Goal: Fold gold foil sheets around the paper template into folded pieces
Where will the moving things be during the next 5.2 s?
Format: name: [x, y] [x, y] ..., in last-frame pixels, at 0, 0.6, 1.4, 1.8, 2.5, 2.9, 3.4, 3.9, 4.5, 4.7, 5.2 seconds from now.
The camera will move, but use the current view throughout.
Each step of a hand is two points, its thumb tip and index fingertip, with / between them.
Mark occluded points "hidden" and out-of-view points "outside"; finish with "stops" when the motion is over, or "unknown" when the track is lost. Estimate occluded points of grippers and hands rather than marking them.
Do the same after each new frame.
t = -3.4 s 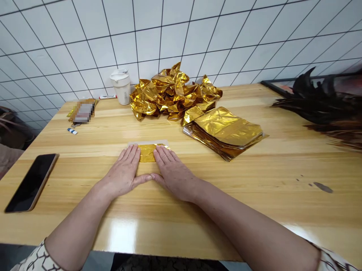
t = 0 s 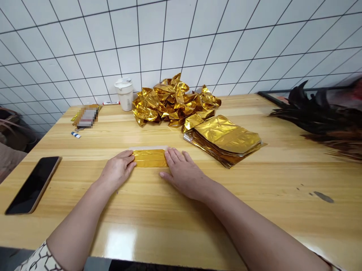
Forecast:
left hand: [134, 161]/[137, 163] [149, 169]/[152, 172] [149, 172]/[150, 164] [141, 167]/[140, 166] [136, 162]/[137, 167] [155, 181]/[153, 161] [152, 181]/[148, 157] [153, 180]/[148, 156] [159, 190]/[155, 161] [156, 188]/[155, 162] [138, 170]/[139, 161]
right hand: [158, 169]/[162, 153] [154, 172]/[149, 169] [156, 169]/[155, 165] [165, 165]/[165, 165] [172, 163]/[173, 167] [165, 162]/[165, 159] [147, 177]/[152, 156] [152, 172]/[157, 154] [150, 175]/[149, 162] [154, 173]/[152, 164] [164, 166]/[164, 166]

